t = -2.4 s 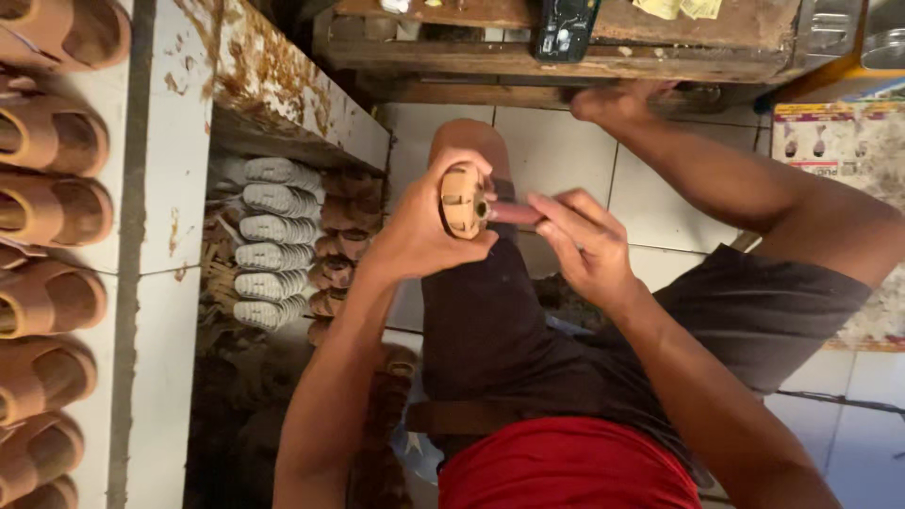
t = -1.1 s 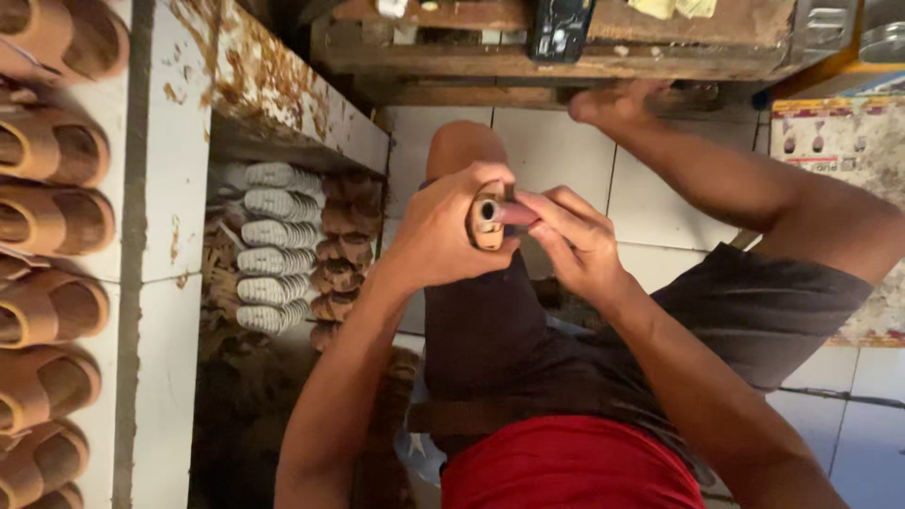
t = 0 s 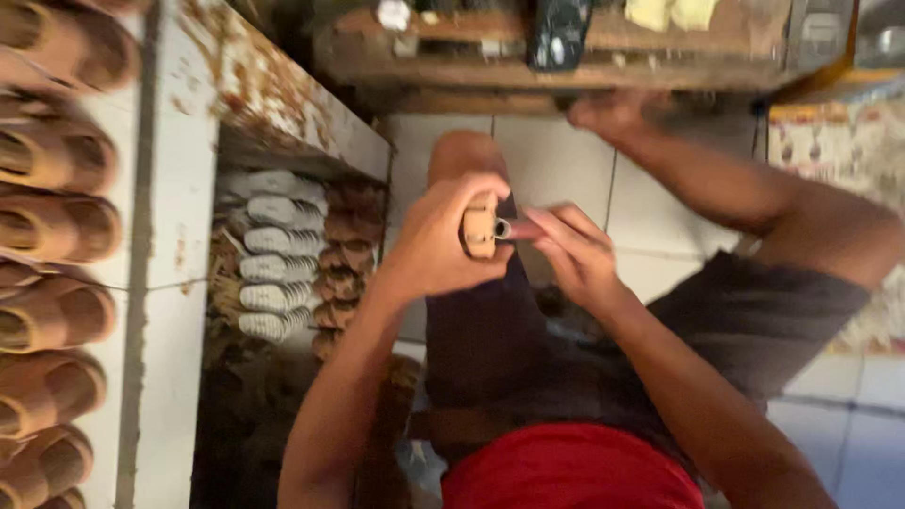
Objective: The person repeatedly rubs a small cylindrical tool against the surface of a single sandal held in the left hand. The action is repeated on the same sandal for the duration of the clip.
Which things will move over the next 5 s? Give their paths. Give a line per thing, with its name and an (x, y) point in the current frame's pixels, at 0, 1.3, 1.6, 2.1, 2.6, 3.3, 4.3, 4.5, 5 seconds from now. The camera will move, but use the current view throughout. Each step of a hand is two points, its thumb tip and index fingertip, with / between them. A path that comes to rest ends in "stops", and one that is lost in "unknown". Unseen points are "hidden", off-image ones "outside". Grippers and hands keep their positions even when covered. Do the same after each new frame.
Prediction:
pink metal tube tool: (523, 229) (562, 261) (556, 249) (550, 302) (564, 225) (489, 261) (541, 240) (502, 259) (517, 266)
tan sandal on a last: (479, 226) (496, 241) (494, 241) (496, 240) (490, 227) (473, 220) (475, 226) stops
left hand: (511, 250)/(507, 188) (471, 192)/(468, 179) (468, 190)/(465, 174) (475, 196)/(465, 174) (477, 187)/(456, 153) (465, 167)/(458, 161) stops
right hand: (540, 246)/(534, 216) (572, 262)/(568, 235) (567, 264)/(557, 235) (566, 288)/(566, 263) (576, 249)/(565, 221) (521, 268)/(508, 243) (557, 252)/(543, 225) (540, 268)/(531, 240) (546, 274)/(537, 246)

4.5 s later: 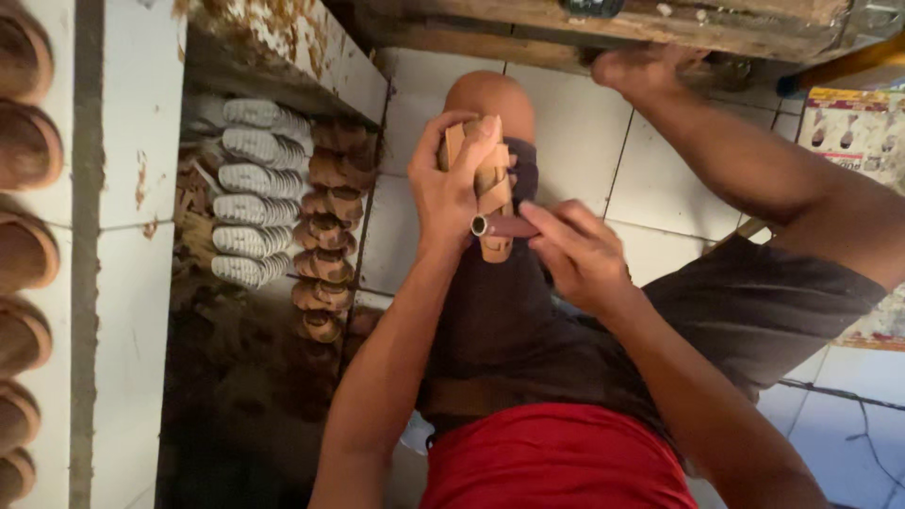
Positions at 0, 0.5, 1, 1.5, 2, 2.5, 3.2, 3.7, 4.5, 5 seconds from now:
pink metal tube tool: (508, 226) (523, 236) (503, 207) (539, 189) (549, 192) (521, 179) (558, 193) (655, 274) (690, 151) (778, 175)
tan sandal on a last: (489, 188) (488, 188) (486, 196) (485, 199) (491, 205) (487, 206) (511, 274) (539, 226) (355, 337) (375, 326)
left hand: (486, 125)/(476, 114) (482, 121)/(472, 116) (491, 138)/(483, 127) (489, 140)/(482, 130) (489, 146)/(483, 137) (479, 148)/(479, 142) (555, 211)/(542, 170) (432, 171)/(530, 160) (306, 331)/(324, 327) (313, 343)/(324, 347)
right hand: (546, 239)/(541, 208) (552, 247)/(548, 216) (534, 215)/(524, 185) (553, 208)/(543, 177) (566, 206)/(564, 171) (553, 196)/(546, 167) (575, 246)/(557, 236) (563, 267)/(611, 232) (668, 181)/(664, 177) (744, 200)/(754, 201)

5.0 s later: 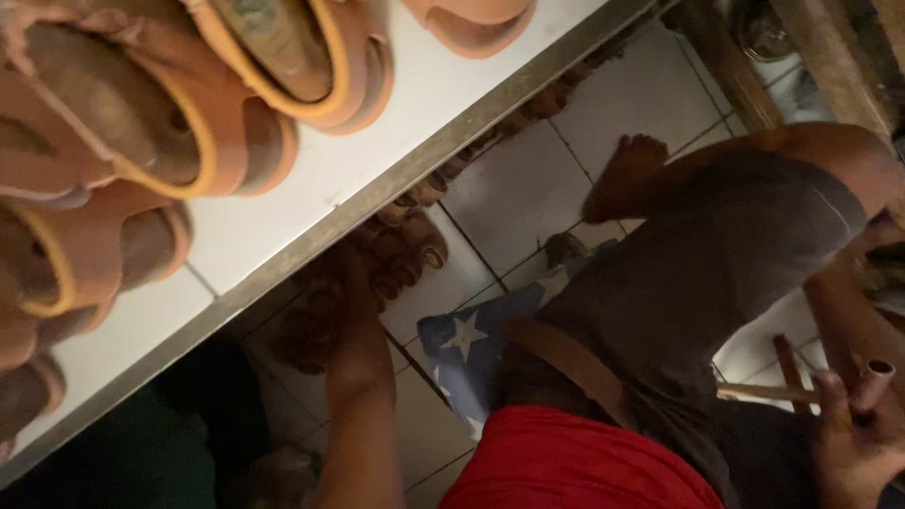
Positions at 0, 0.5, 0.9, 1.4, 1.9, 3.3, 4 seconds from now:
pink metal tube tool: (870, 389) (881, 389) (815, 372) (759, 302) (722, 263) (761, 275) (762, 261)
tan sandal on a last: hidden hidden (427, 260) (693, 182) (699, 197) (730, 209) (731, 218)
left hand: (354, 209)/(358, 220) (439, 212)/(421, 213) (432, 230)/(419, 227) (716, 162)/(726, 131) (740, 180)/(730, 140) (780, 194)/(766, 159) (780, 175)/(762, 179)
right hand: (826, 386)/(828, 391) (815, 375)/(806, 397) (770, 362)/(754, 352) (752, 332)/(766, 298) (714, 284)/(752, 255) (747, 298)/(782, 273) (767, 273)/(795, 247)

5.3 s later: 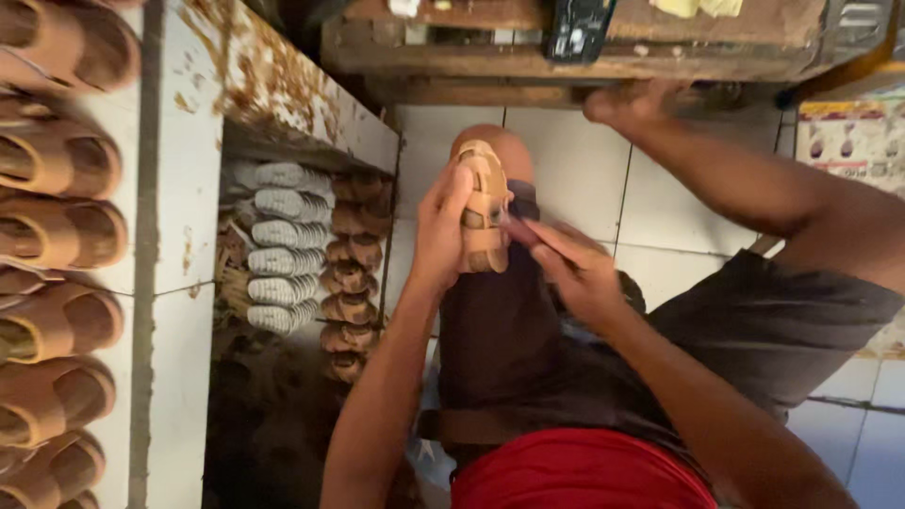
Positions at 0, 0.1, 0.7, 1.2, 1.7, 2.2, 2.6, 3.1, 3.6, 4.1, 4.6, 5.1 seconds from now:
pink metal tube tool: (522, 232) (600, 196) (531, 210) (558, 191) (520, 208) (521, 217) (515, 216) (511, 217) (528, 210) (546, 234) (514, 244) (538, 226)
tan sandal on a last: (482, 206) (477, 218) (489, 228) (492, 227) (495, 233) (491, 234) (489, 233) (485, 200) (484, 203) (492, 215) (503, 221) (492, 214)
left hand: (459, 170)/(479, 156) (480, 202)/(472, 149) (520, 240)/(523, 192) (522, 233)/(524, 193) (528, 245)/(532, 198) (515, 245)/(526, 198) (511, 242)/(520, 197) (515, 238)/(510, 171) (515, 240)/(510, 179) (520, 240)/(512, 177) (524, 252)/(519, 190) (522, 242)/(509, 178)
right hand: (543, 248)/(538, 222) (597, 229)/(586, 202) (553, 228)/(545, 194) (567, 206)/(559, 174) (552, 221)/(547, 187) (548, 230)/(542, 201) (542, 228)/(534, 200) (549, 232)/(543, 201) (546, 226)/(541, 197) (560, 231)/(554, 203) (549, 249)/(544, 222) (559, 242)/(557, 213)

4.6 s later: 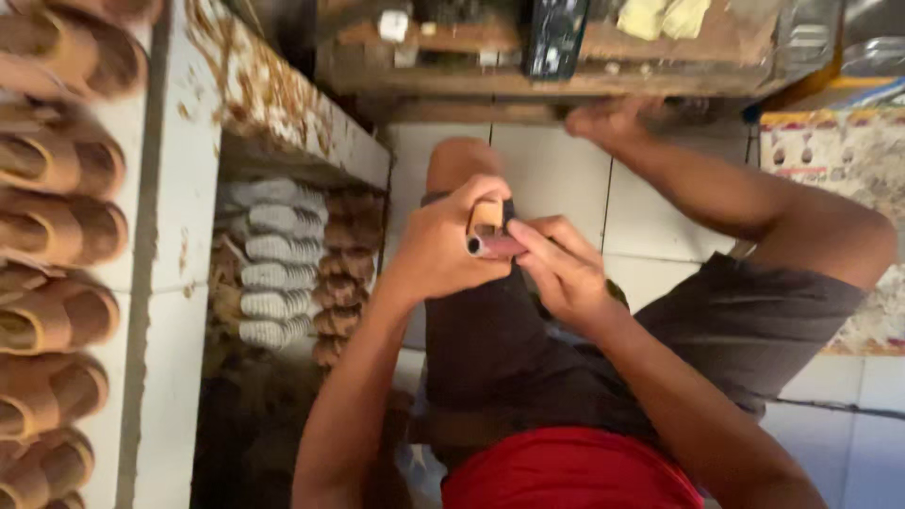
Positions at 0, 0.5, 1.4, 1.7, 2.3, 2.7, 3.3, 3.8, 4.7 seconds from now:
pink metal tube tool: (498, 246) (521, 229) (562, 190) (534, 225) (514, 299) (531, 314) (555, 271) (614, 256) (549, 206)
tan sandal on a last: (486, 223) (476, 217) (532, 277) (516, 272) (492, 234) (491, 244) (489, 246) (488, 238) (477, 242)
left hand: (507, 253)/(501, 193) (505, 243)/(491, 182) (593, 257)/(587, 224) (499, 232)/(523, 211) (472, 197)/(492, 200) (464, 200)/(486, 208) (452, 202)/(480, 213) (454, 216)/(479, 206) (499, 273)/(474, 194)
right hand: (531, 251)/(525, 224) (541, 244)/(538, 216) (566, 236)/(542, 210) (551, 245)/(547, 216) (545, 306)/(543, 282) (556, 291)/(551, 275) (560, 274)/(556, 251) (606, 275)/(606, 229) (559, 233)/(546, 195)

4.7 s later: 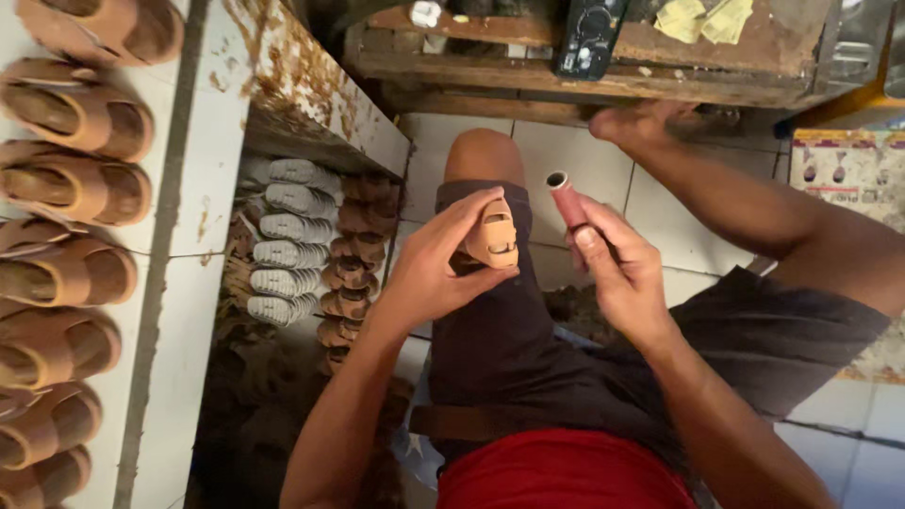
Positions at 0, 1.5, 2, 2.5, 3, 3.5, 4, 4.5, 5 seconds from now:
pink metal tube tool: (568, 205) (598, 189) (545, 280) (560, 278) (582, 264) (566, 293) (581, 231) (553, 235) (533, 250)
tan sandal on a last: (493, 236) (555, 282) (517, 238) (521, 241) (510, 238) (520, 244) (479, 215) (488, 217) (493, 218)
left hand: (513, 268)/(495, 187) (538, 249)/(566, 237) (496, 199)/(518, 206) (498, 198)/(517, 207) (484, 195)/(502, 194) (494, 204)/(513, 206) (463, 182)/(453, 165) (482, 186)/(459, 162) (488, 189)/(465, 163)
right hand: (577, 233)/(566, 195) (599, 225)/(591, 202) (575, 294)/(578, 264) (583, 284)/(576, 261) (592, 280)/(589, 247) (590, 295)/(590, 267) (590, 258)/(585, 223) (572, 245)/(556, 216) (562, 261)/(554, 235)

